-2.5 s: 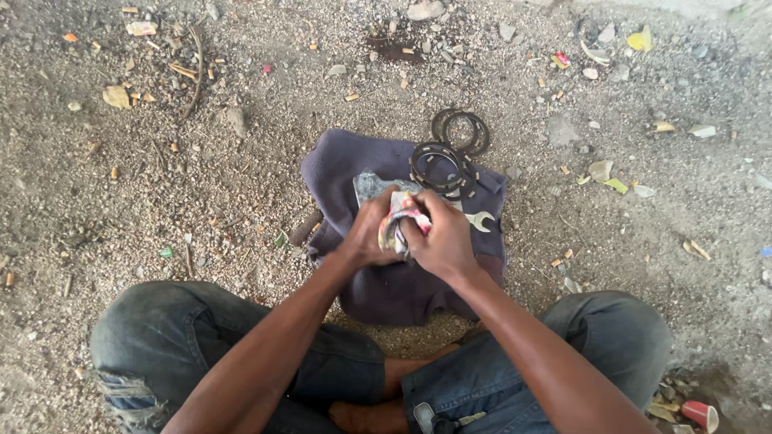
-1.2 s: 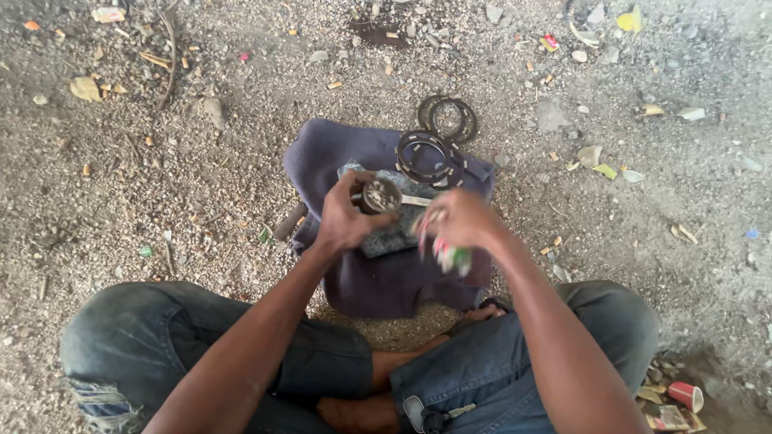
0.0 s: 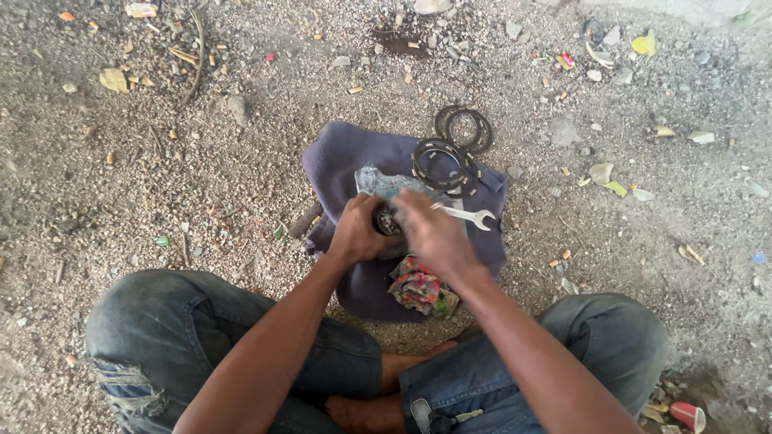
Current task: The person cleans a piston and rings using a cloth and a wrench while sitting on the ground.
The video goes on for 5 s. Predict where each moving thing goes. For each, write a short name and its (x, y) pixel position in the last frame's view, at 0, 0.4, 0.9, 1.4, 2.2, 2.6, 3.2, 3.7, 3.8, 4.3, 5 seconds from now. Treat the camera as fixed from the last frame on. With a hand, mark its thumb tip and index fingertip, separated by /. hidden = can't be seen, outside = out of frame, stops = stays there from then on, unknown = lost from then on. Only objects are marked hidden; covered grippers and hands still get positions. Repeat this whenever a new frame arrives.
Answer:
maroon sandpaper with teal backing: (402, 197) (392, 210) (389, 220) (390, 221) (395, 229) (398, 229) (399, 215) (402, 227) (394, 223) (394, 216) (397, 213)
right hand: (407, 219)/(405, 200) (416, 255)/(394, 212) (419, 244)/(392, 209) (414, 243)/(392, 211) (419, 252)/(400, 214) (425, 244)/(401, 214) (418, 240)/(399, 206) (422, 259)/(400, 222) (422, 250)/(397, 216) (418, 247)/(395, 212) (414, 242)/(393, 211)

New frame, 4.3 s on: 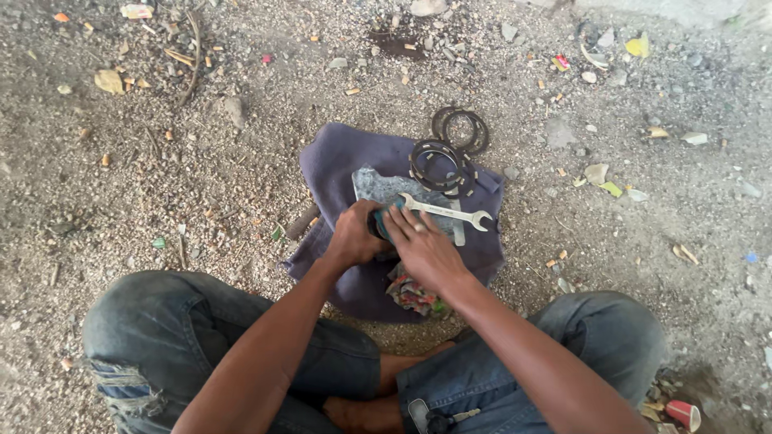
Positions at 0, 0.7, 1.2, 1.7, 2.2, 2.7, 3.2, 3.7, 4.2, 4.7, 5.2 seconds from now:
metal piston: (379, 223) (380, 225) (383, 226) (384, 228) (385, 226) (384, 229) (384, 228) (385, 226) (387, 229) (386, 227) (394, 223)
maroon sandpaper with teal backing: (388, 218) (391, 214) (399, 231) (393, 226) (401, 231) (393, 225) (400, 227) (397, 223) (398, 225) (397, 226) (419, 224)
right hand: (413, 248)/(389, 214) (409, 244)/(387, 213) (418, 258)/(397, 226) (422, 245)/(396, 215) (421, 259)/(395, 223) (420, 252)/(395, 220) (416, 255)/(396, 222) (417, 256)/(394, 222) (417, 253)/(396, 223) (420, 252)/(401, 219) (443, 230)/(416, 192)

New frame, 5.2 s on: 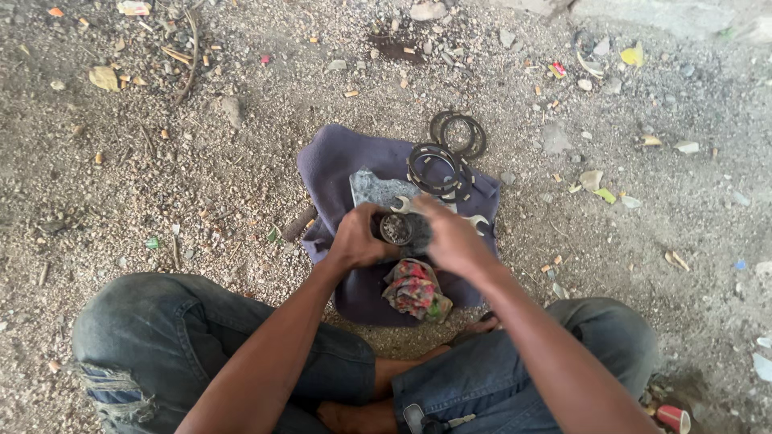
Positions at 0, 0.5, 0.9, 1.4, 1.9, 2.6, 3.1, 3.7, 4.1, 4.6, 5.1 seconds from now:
metal piston: (392, 228) (374, 201) (359, 211) (366, 207) (366, 202) (365, 204) (339, 191) (381, 222) (356, 204) (368, 203) (373, 200)
floral rag: (415, 289) (415, 289) (415, 289) (415, 289) (415, 289) (415, 289) (415, 289) (395, 175) (461, 208) (377, 170) (384, 180)
maroon sandpaper with teal backing: (417, 229) (430, 184) (365, 196) (371, 184) (372, 183) (383, 180) (423, 263) (430, 180) (460, 171) (429, 163) (415, 176)
left hand: (393, 254)/(383, 216) (372, 200)/(391, 195) (349, 174)/(382, 192) (359, 185)/(384, 194) (357, 175)/(384, 188) (361, 173)/(382, 187) (334, 159)/(376, 164) (377, 193)/(402, 201) (357, 173)/(401, 175) (356, 180)/(387, 184) (361, 169)/(385, 180)
right hand: (441, 236)/(414, 198) (440, 190)/(428, 169) (368, 228)/(360, 200) (373, 214)/(370, 189) (377, 208)/(370, 187) (382, 205)/(378, 185) (422, 231)/(408, 239) (458, 160)/(444, 170) (486, 153)/(471, 167) (444, 159)/(434, 155) (432, 178)/(420, 177)

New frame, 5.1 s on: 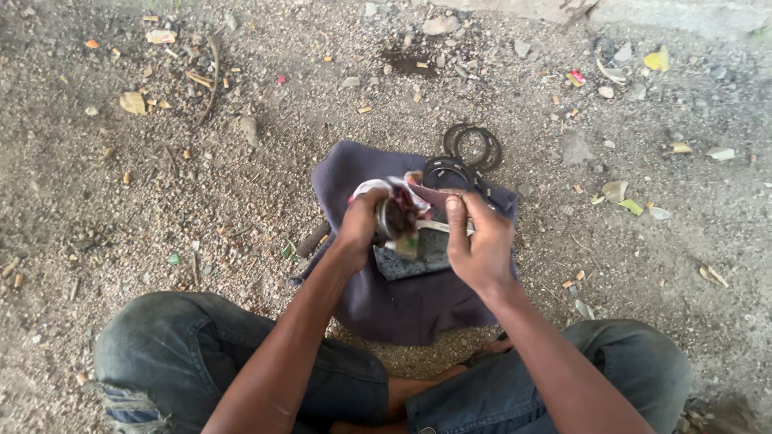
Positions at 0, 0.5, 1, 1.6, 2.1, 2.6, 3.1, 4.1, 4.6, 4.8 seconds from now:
metal piston: (393, 218) (393, 224) (401, 234) (386, 216) (386, 216) (386, 214) (391, 217) (386, 211) stops
floral rag: (402, 205) (408, 205) (415, 213) (418, 196) stops
maroon sandpaper with teal backing: (434, 197) (444, 198) (457, 189) (397, 208) (393, 208) (403, 192) (405, 190) (399, 204) stops
left hand: (380, 188)/(406, 197) (392, 194)/(414, 200) (406, 205)/(431, 225) (374, 192)/(399, 195) (373, 192)/(382, 184) (381, 183)/(399, 188) (384, 186)/(399, 180) (378, 183)/(400, 183) (377, 186)/(395, 189) (377, 182)/(393, 186)
right hand: (452, 198)/(440, 197) (469, 187)/(449, 193) (486, 176)/(467, 176) (397, 230)/(394, 203) (400, 222)/(394, 199) (405, 214)/(398, 195) (407, 229)/(400, 202) stops

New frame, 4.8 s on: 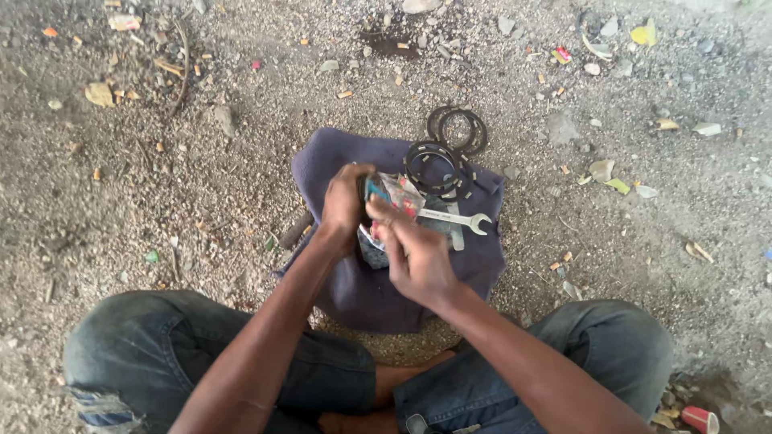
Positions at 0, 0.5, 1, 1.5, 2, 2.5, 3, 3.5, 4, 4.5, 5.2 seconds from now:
metal piston: (368, 199) (372, 202) (382, 205) (380, 212) (369, 206) (374, 203) (375, 207) (372, 200) (383, 196) (374, 190) (382, 191)
maroon sandpaper with teal backing: (378, 193) (380, 190) (396, 185) (393, 188) (378, 185) (389, 178) (388, 187) (382, 190) (396, 176) (388, 188) (401, 189)
left hand: (358, 170)/(377, 174) (362, 172)/(383, 185) (369, 175)/(384, 181) (367, 180)/(389, 188) (364, 176)/(387, 189) (375, 173)/(396, 187) (371, 177)/(401, 191) (368, 174)/(388, 186) (374, 168)/(398, 178) (360, 159)/(367, 161) (367, 165)/(359, 159)
right hand: (391, 218)/(382, 193) (390, 208)/(382, 187) (398, 199)/(388, 181) (391, 206)/(385, 190) (388, 207)/(379, 186) (389, 214)/(381, 188) (388, 220)/(381, 201) (392, 209)/(382, 191) (399, 201)/(391, 182) (403, 196)/(394, 183) (408, 185)/(396, 174)

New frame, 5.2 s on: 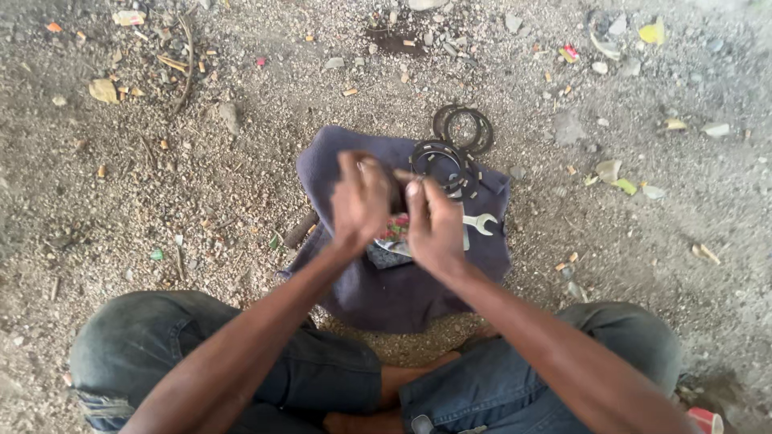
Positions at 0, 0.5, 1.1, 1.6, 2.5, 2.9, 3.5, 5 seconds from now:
metal piston: (386, 189) (392, 188) (394, 191) (380, 190) (393, 194) (394, 197) (371, 197) hidden
maroon sandpaper with teal backing: (405, 187) (413, 188) (413, 188) (403, 195) (411, 182) (423, 173) (438, 220) (465, 219)
left hand: (371, 163)/(363, 157) (379, 164)/(373, 154) (377, 163)/(372, 159) (364, 160)/(361, 159) (377, 164)/(382, 165) (387, 168)/(416, 180) (365, 149)/(392, 173) (390, 188)/(408, 199)
right hand: (412, 183)/(401, 172) (423, 187)/(401, 179) (417, 183)/(399, 174) (413, 193)/(396, 181) (410, 187)/(398, 179) (429, 171)/(413, 168) (433, 204)/(434, 181) (394, 191)/(392, 183)

